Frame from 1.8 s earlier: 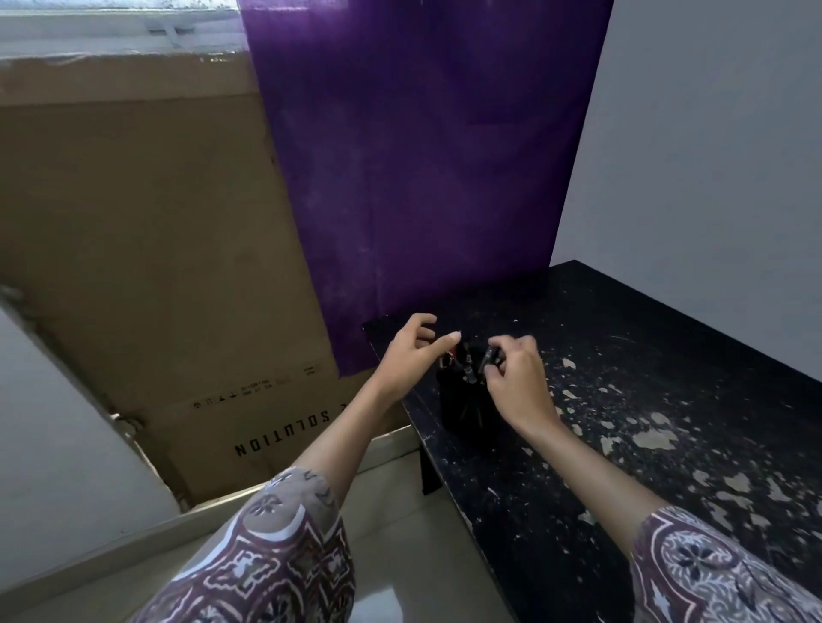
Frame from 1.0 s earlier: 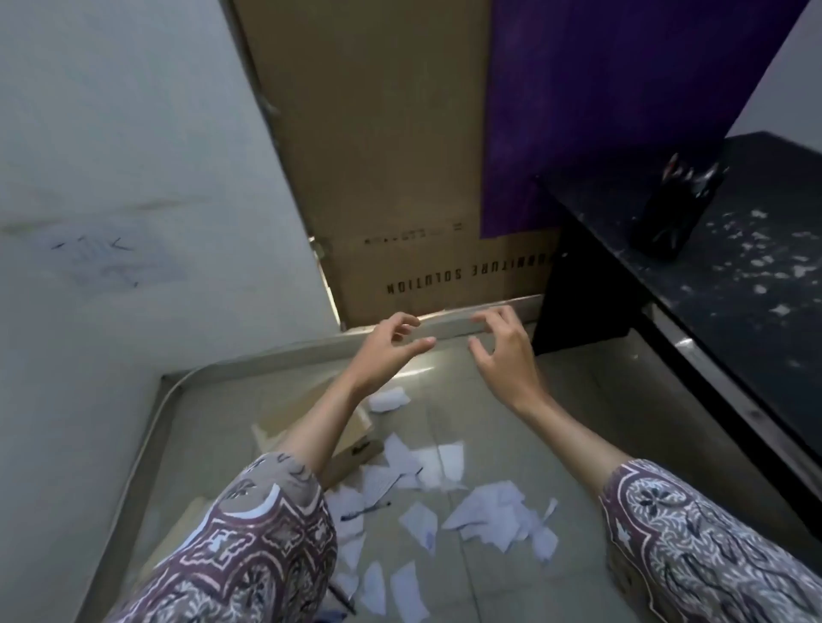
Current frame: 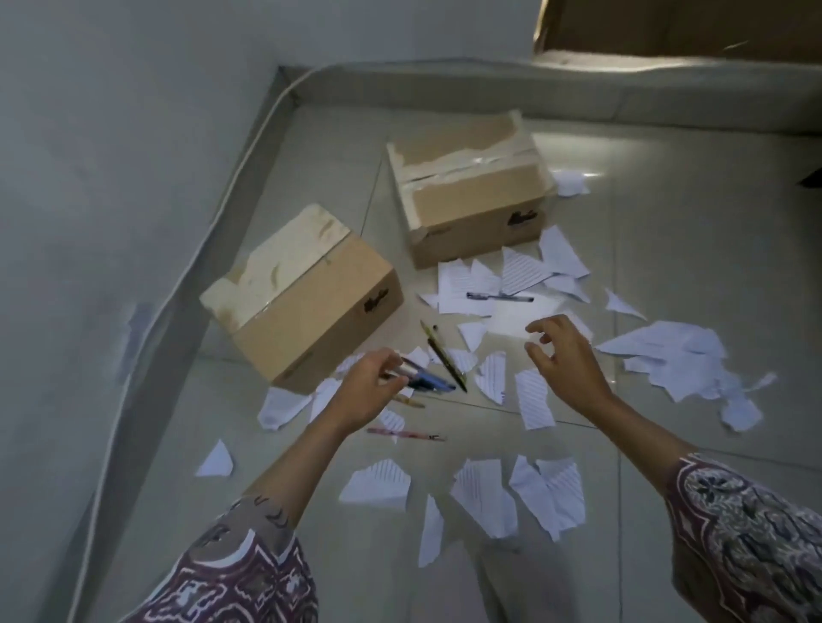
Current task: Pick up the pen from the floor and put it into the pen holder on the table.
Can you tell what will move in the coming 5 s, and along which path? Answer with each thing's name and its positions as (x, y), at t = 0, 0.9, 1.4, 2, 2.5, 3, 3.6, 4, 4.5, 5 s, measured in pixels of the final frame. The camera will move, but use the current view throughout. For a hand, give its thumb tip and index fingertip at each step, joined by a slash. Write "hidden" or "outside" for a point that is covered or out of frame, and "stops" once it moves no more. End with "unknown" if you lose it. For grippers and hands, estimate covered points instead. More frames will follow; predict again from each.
bunch of black pens: (414, 383) (414, 383) (415, 389) (420, 379) (401, 350) (384, 351) (392, 357) (400, 338) (447, 245) hidden
clear pen with black cap: (500, 297) (500, 297) (482, 294) (486, 291) (492, 289) (442, 328) (435, 348) (451, 348) (519, 260) outside
slim black pen: (448, 366) (448, 366) (448, 366) (448, 366) (448, 366) (448, 366) (453, 374) (447, 353) (518, 249) hidden
left hand: (404, 376)/(402, 365) (389, 385)/(398, 379) (404, 387)/(410, 388) (407, 382)/(413, 379) (392, 358)/(393, 360) (388, 348)/(394, 351) (402, 349)/(406, 343) (407, 336)/(407, 333) (458, 241)/(455, 232) unknown
right hand: (531, 344)/(528, 331) (481, 317)/(479, 308) (480, 325)/(477, 316) (488, 310)/(483, 299) (490, 306)/(487, 292) (436, 344)/(446, 343) (434, 354)/(437, 358) (428, 345)/(437, 340) (527, 233)/(523, 235) unknown

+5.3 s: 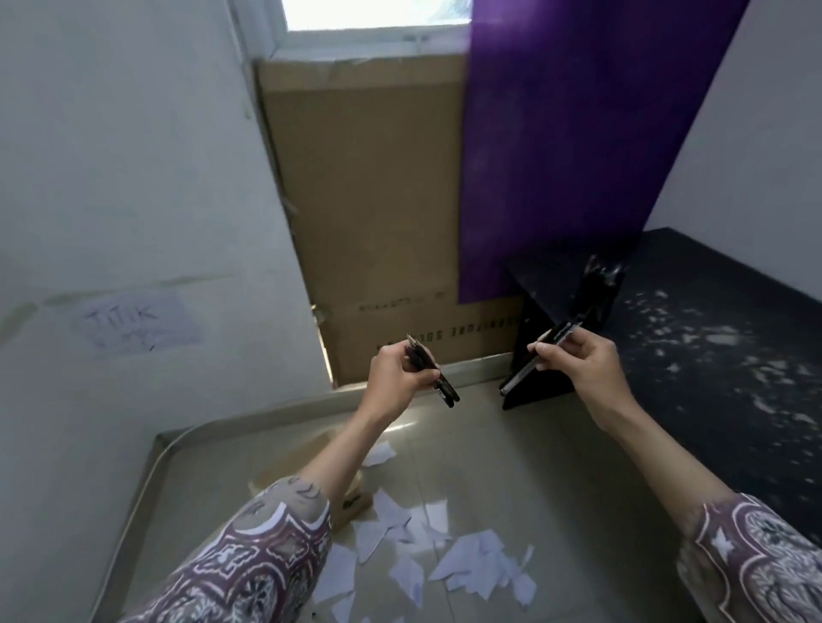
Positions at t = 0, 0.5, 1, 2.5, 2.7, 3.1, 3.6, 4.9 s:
bunch of black pens: (433, 372) (578, 250) (604, 233) hidden hidden hidden hidden hidden
clear pen with black cap: (541, 357) (679, 259) (652, 241) hidden hidden hidden hidden hidden
slim black pen: (538, 355) (675, 258) (649, 240) hidden hidden hidden hidden hidden
left hand: (436, 378)/(433, 367) (584, 258)/(584, 251) (608, 233)/(610, 229) (554, 270)/(550, 269) (527, 274)/(522, 273) (452, 307)/(445, 305) (328, 485)/(323, 479) outside
right hand: (538, 345)/(535, 343) (679, 252)/(680, 251) (650, 236)/(649, 240) (625, 251)/(624, 239) (610, 250)/(607, 240) (524, 295)/(524, 281) (394, 471)/(395, 448) (331, 620)/(327, 609)

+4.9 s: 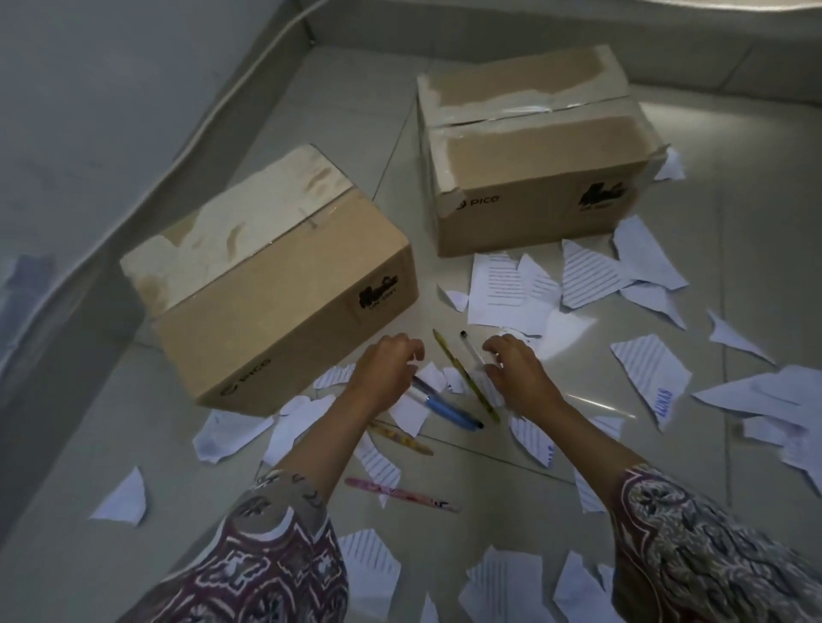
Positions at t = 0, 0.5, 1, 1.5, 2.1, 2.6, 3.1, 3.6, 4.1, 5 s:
gray pen: (434, 394) (441, 399) (435, 392) (376, 380) (431, 309) hidden hidden hidden hidden hidden
white pen with black tip: (477, 358) (474, 340) (462, 370) (412, 397) (584, 321) hidden hidden hidden hidden hidden
blue and white pen: (443, 409) (443, 409) (443, 409) (421, 401) (570, 334) hidden hidden hidden hidden hidden
left hand: (411, 359)/(418, 355) (433, 381)/(437, 377) (403, 364)/(410, 373) (347, 379)/(356, 378) (437, 307)/(440, 321) unknown
right hand: (490, 364)/(486, 346) (482, 352)/(489, 359) (461, 375)/(469, 387) (428, 406)/(438, 408) (556, 330)/(549, 346) unknown

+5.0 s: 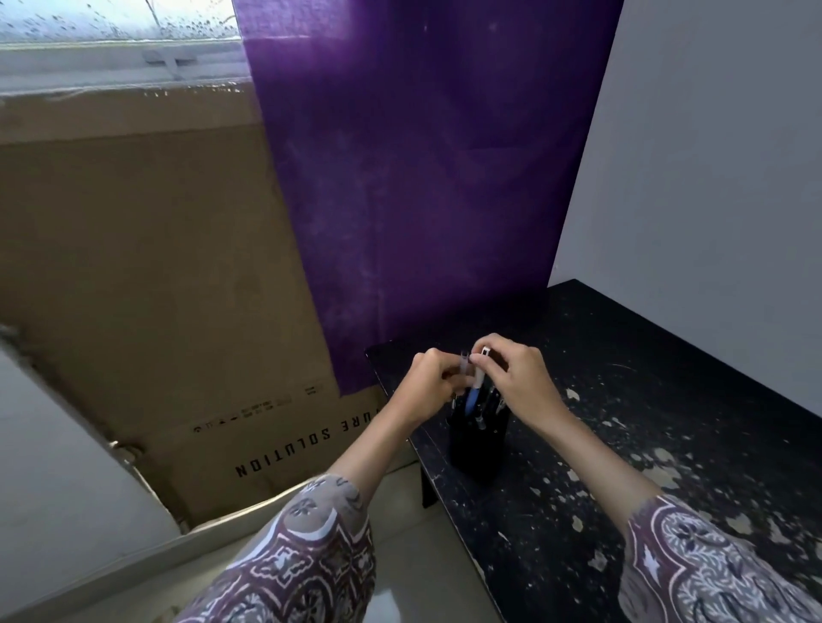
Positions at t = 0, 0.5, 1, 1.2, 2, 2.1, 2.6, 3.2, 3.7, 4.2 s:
left hand: (471, 377)/(476, 384) (471, 383)/(469, 392) (468, 405)/(468, 390) (424, 417)/(419, 394) outside outside outside outside outside outside
right hand: (472, 352)/(467, 356) (480, 393)/(474, 389) (470, 383)/(464, 386) (468, 390)/(463, 379) outside outside outside outside outside outside

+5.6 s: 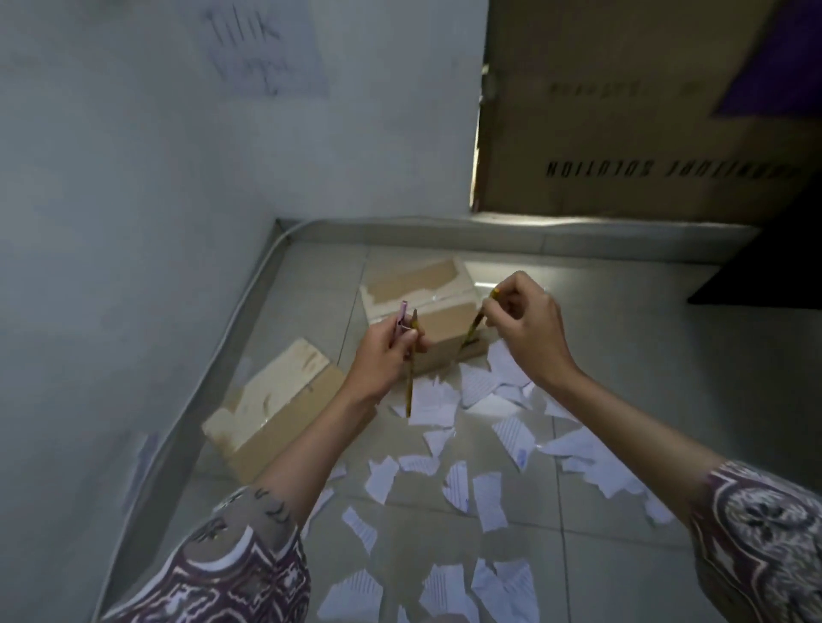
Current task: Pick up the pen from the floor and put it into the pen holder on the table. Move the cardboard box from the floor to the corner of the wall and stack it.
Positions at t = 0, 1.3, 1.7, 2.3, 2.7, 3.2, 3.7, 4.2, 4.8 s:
pink pencil: (401, 326) hidden hidden hidden outside outside outside outside hidden
orange-yellow pencil: (411, 364) hidden hidden hidden hidden outside outside outside hidden
yellow-green pencil: (479, 319) hidden hidden hidden hidden outside outside outside hidden

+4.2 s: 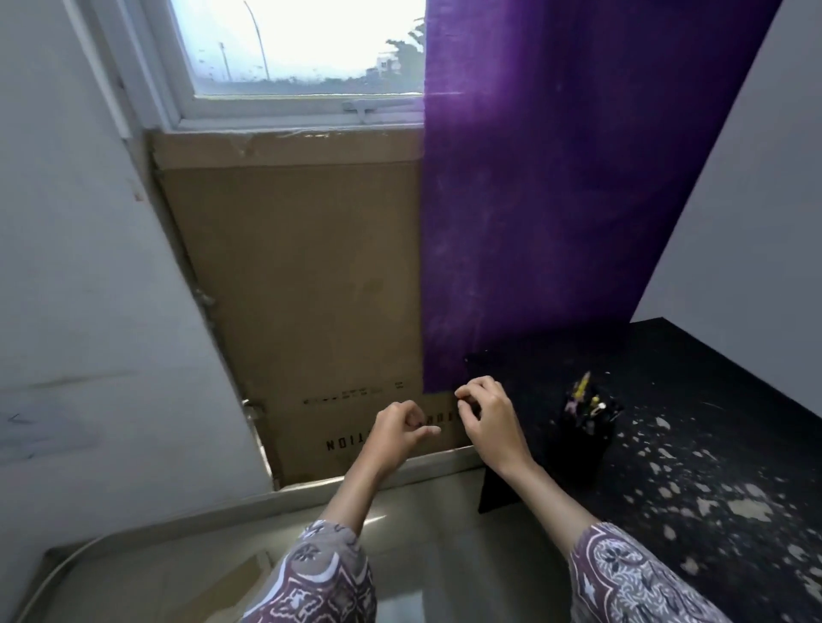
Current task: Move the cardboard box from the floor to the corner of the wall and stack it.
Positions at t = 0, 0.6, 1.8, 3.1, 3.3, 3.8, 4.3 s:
cardboard box with taped seam: (225, 593) (225, 593) outside outside outside outside outside
left hand: (439, 428)/(423, 425) (131, 606)/(117, 613) outside outside outside outside outside
right hand: (463, 397)/(457, 391) (257, 544)/(254, 541) outside/(275, 617) (168, 600)/(169, 589) (156, 602)/(160, 588) (139, 607)/(151, 594) outside

